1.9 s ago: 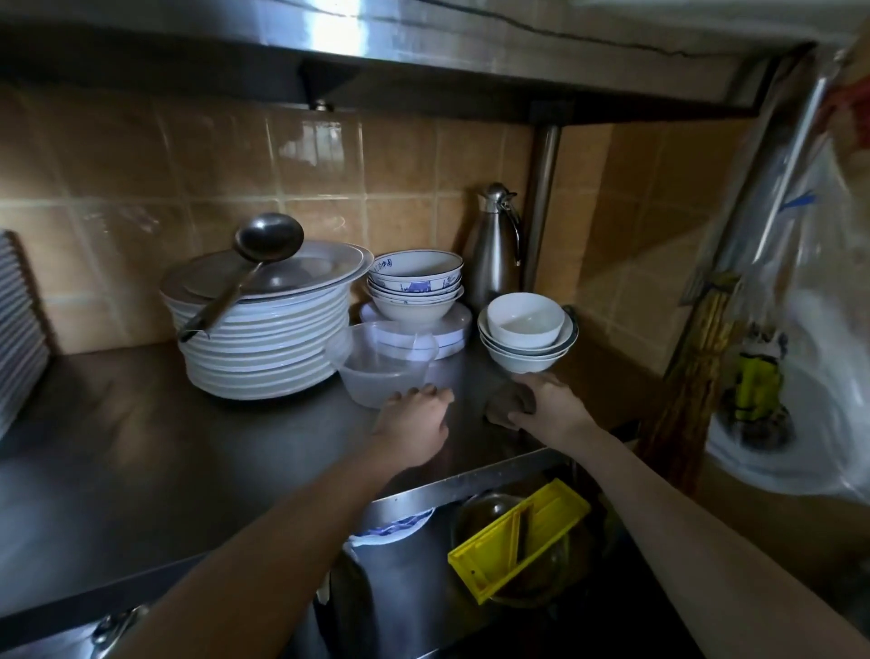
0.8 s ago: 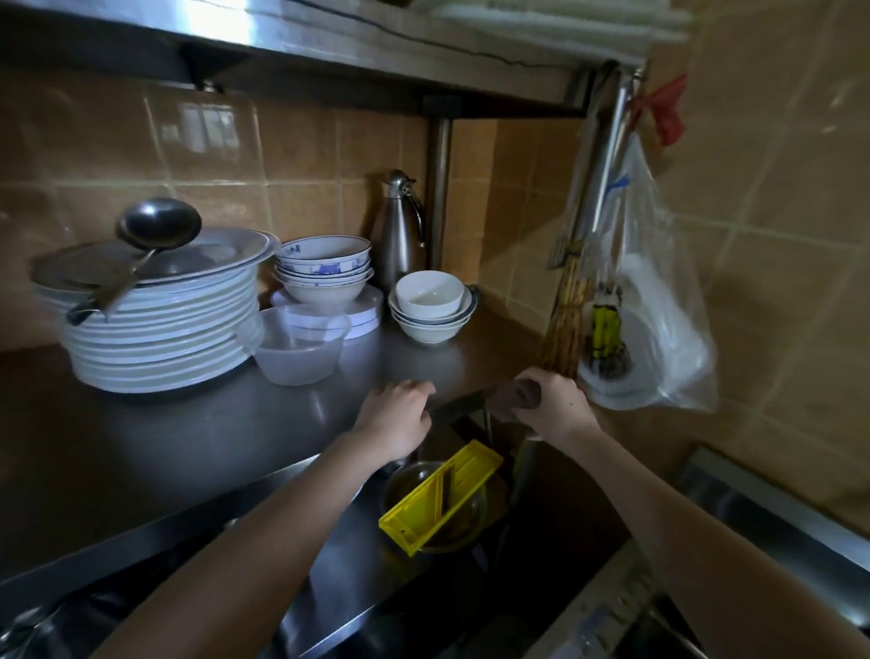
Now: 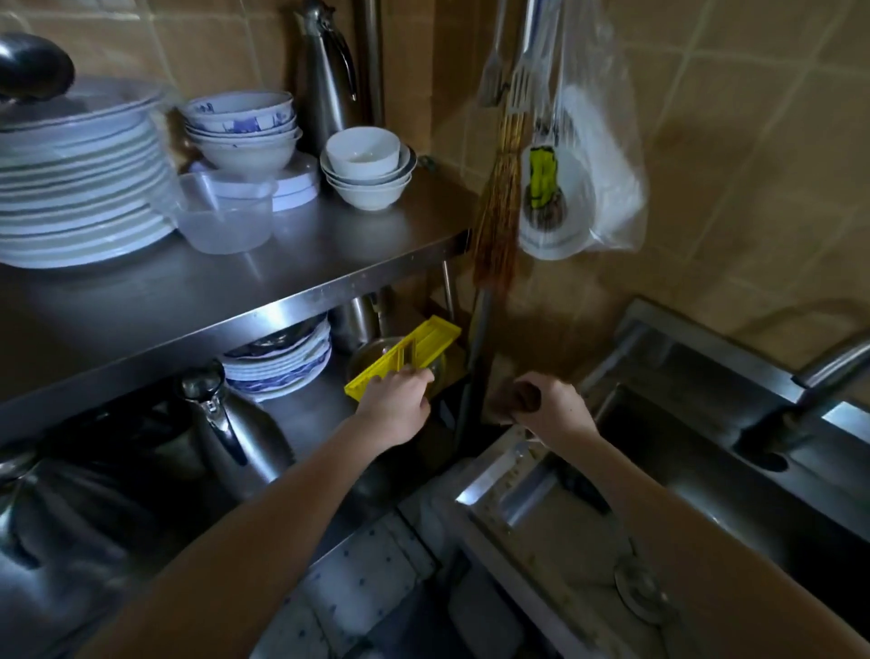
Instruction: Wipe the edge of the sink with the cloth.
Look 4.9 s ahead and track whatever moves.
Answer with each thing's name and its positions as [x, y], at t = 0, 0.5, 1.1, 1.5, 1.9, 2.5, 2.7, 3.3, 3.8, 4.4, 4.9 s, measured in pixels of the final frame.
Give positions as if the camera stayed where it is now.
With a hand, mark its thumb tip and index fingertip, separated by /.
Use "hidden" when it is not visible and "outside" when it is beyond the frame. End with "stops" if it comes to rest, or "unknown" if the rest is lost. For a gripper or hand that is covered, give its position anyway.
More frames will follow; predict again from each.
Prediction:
brown cloth: [514, 399] [496, 487] [487, 495] [487, 493] [509, 470] [498, 479] [514, 462] [530, 433] [562, 411] [561, 413] [591, 383]
left hand: [424, 395]/[431, 373] [431, 477]/[436, 457] [446, 489]/[444, 473] [453, 486]/[447, 476] [461, 477]/[459, 464] [470, 467]/[465, 455] [471, 463]/[470, 452] [481, 449]/[476, 440] [508, 443]/[502, 426] [531, 430]/[528, 410] [544, 412]/[544, 388]
right hand: [514, 414]/[511, 392] [494, 502]/[491, 473] [492, 518]/[486, 487] [485, 528]/[488, 501] [515, 486]/[517, 464] [494, 504]/[499, 471] [513, 483]/[517, 455] [531, 448]/[536, 423] [566, 418]/[567, 401] [566, 425]/[564, 406] [600, 388]/[594, 379]

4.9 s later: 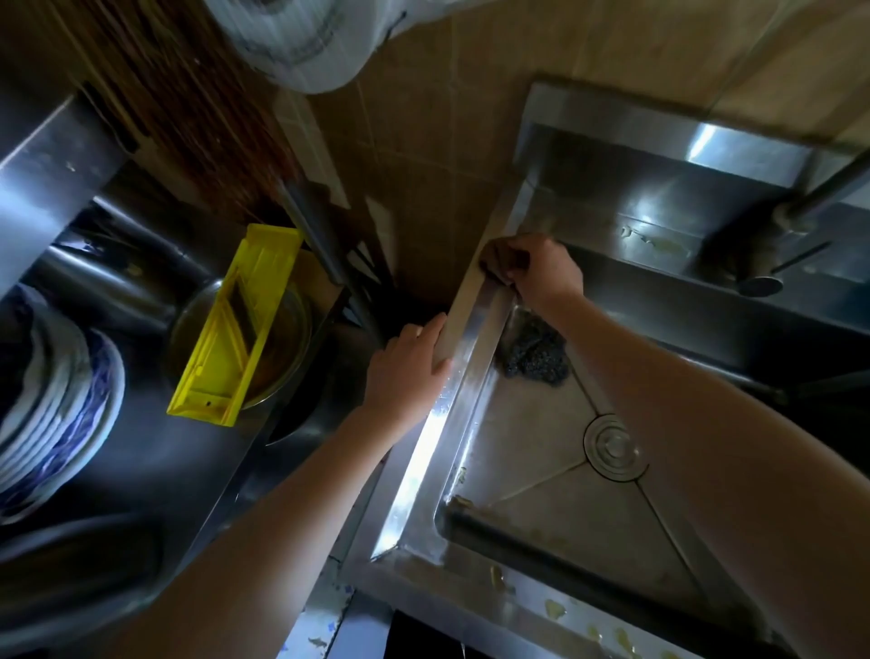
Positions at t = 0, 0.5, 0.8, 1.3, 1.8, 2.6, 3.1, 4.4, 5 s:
brown cloth: [502, 260] [505, 256] [516, 219] [523, 207] [607, 218] [593, 220] [612, 223] [509, 234] [466, 355]
left hand: [450, 350]/[439, 308] [473, 314]/[459, 283] [486, 291]/[472, 258] [493, 279]/[486, 246] [488, 277]/[494, 238] [492, 276]/[495, 241] [492, 276]/[494, 241] [450, 348]/[446, 315] [410, 434]/[407, 407]
right hand: [516, 264]/[504, 249] [521, 266]/[508, 238] [530, 225]/[521, 209] [541, 213]/[532, 194] [619, 230]/[622, 205] [609, 238]/[606, 212] [622, 245]/[620, 220] [517, 252]/[518, 226] [471, 383]/[466, 355]

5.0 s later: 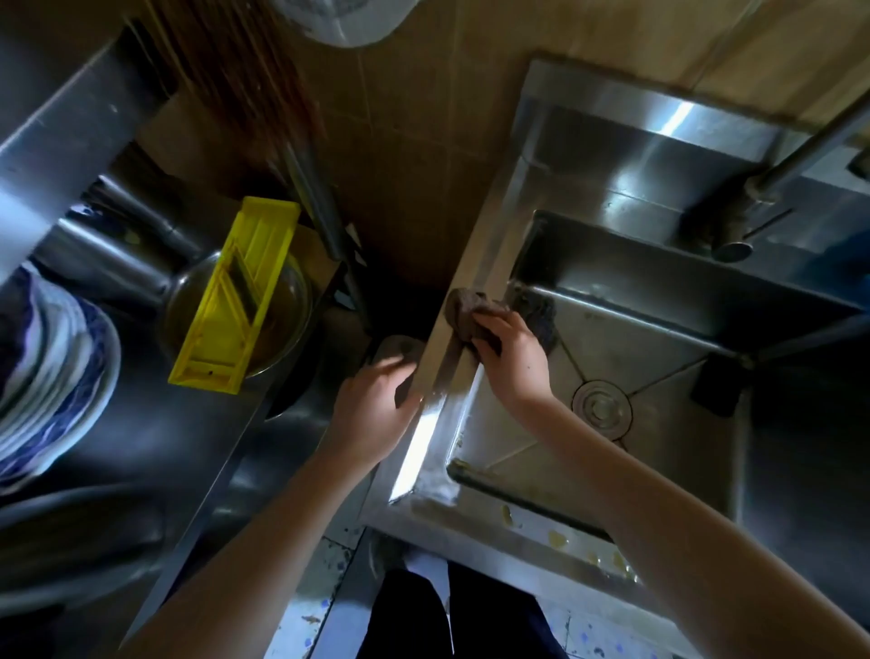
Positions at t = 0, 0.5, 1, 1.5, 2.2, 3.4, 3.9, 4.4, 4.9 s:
brown cloth: [472, 315] [440, 403] [419, 481] [425, 487] [485, 505] [585, 543] [494, 504] [675, 576] [657, 568]
left hand: [422, 387]/[418, 364] [392, 441]/[394, 416] [370, 468]/[380, 445] [380, 464]/[394, 436] [408, 484]/[421, 439] [434, 509]/[440, 468] [418, 515]/[429, 469] [531, 554]/[527, 503] [578, 572]/[571, 516]
right hand: [477, 341]/[472, 316] [461, 423]/[444, 400] [438, 508]/[424, 487] [453, 514]/[440, 481] [481, 536]/[488, 513] [567, 571]/[572, 540] [474, 541]/[484, 516] [659, 614]/[660, 584] [639, 608]/[634, 577]

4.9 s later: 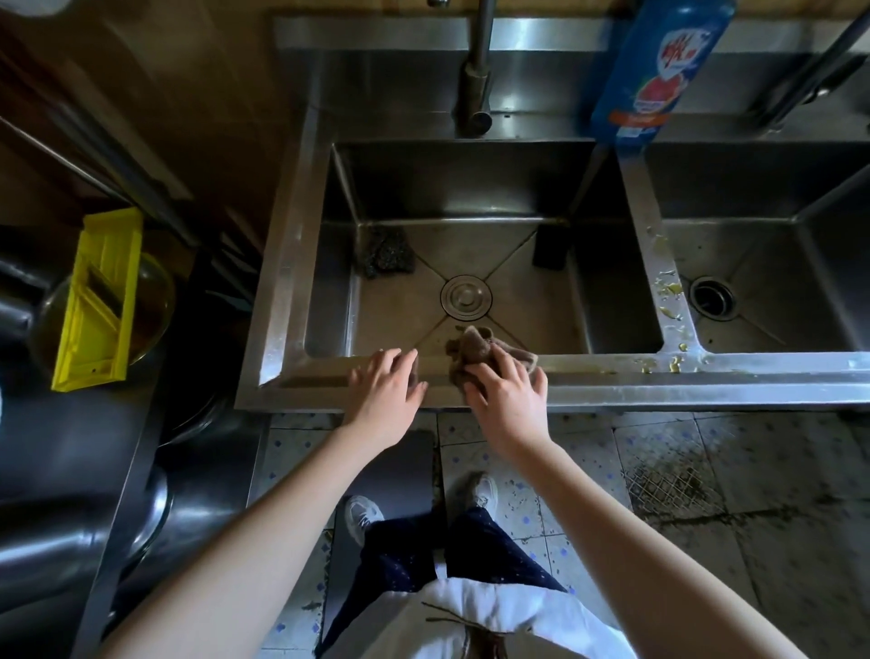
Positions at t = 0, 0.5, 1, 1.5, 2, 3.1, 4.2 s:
brown cloth: [477, 353] [599, 353] [610, 355] [644, 357] [662, 345] [645, 289] [630, 233]
left hand: [423, 379]/[411, 346] [473, 369]/[463, 342] [508, 376]/[495, 348] [544, 377]/[536, 347] [617, 362]/[594, 340] [601, 368]/[599, 355] [604, 355]/[593, 359]
right hand: [470, 384]/[468, 370] [596, 387]/[594, 370] [602, 383]/[597, 366] [647, 388]/[637, 366] [708, 368]/[680, 362] [675, 306]/[647, 284] [659, 244]/[633, 229]

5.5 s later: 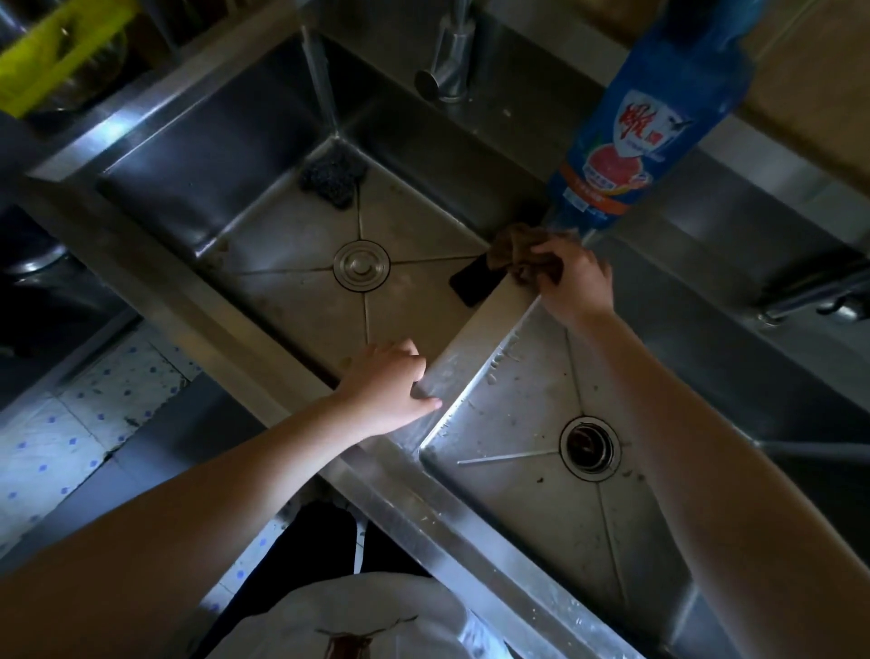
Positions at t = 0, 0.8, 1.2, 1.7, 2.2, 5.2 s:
brown cloth: [522, 253] [444, 355] [394, 402] [336, 381] [278, 338] hidden
left hand: [441, 399]/[408, 386] [346, 379]/[340, 385] [270, 367]/[272, 352] [196, 360]/[199, 339] [188, 358]/[197, 339] [314, 370]/[314, 383]
right hand: [545, 277]/[532, 250] [459, 401]/[455, 378] [394, 464]/[395, 434] [331, 416]/[338, 391] [287, 362]/[283, 338] unknown

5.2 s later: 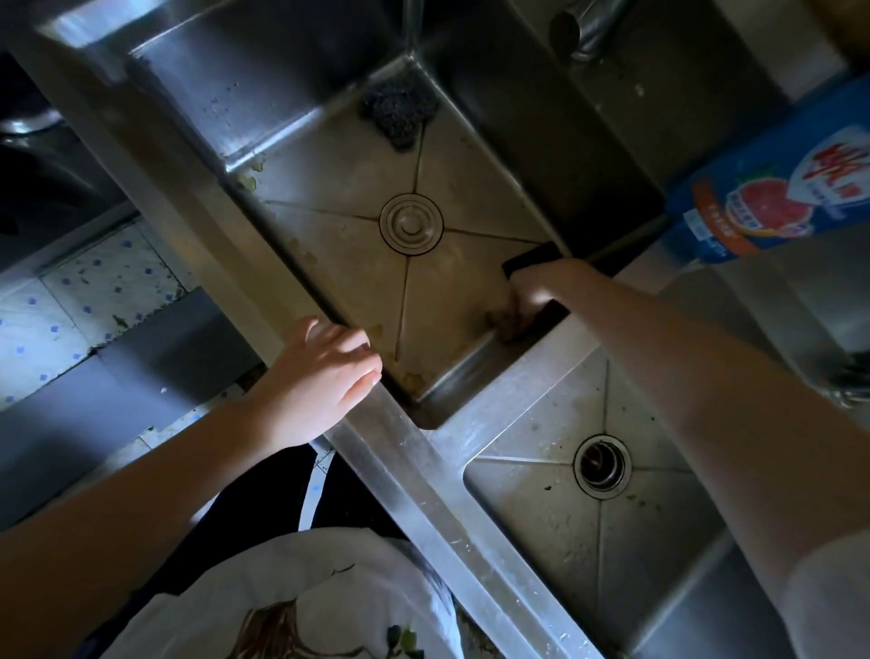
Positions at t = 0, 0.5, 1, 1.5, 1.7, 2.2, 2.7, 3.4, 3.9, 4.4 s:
brown cloth: hidden [436, 386] [397, 366] [313, 271] [282, 235] [385, 355] [310, 269] [367, 333] [290, 244] [207, 140]
left hand: [371, 365]/[364, 375] [327, 337]/[334, 327] [254, 262]/[272, 253] [187, 188]/[209, 181] [175, 172]/[199, 170] [216, 201]/[233, 206] [215, 203]/[232, 209] [194, 160]/[217, 176] [116, 94]/[146, 106] [89, 68]/[122, 79]

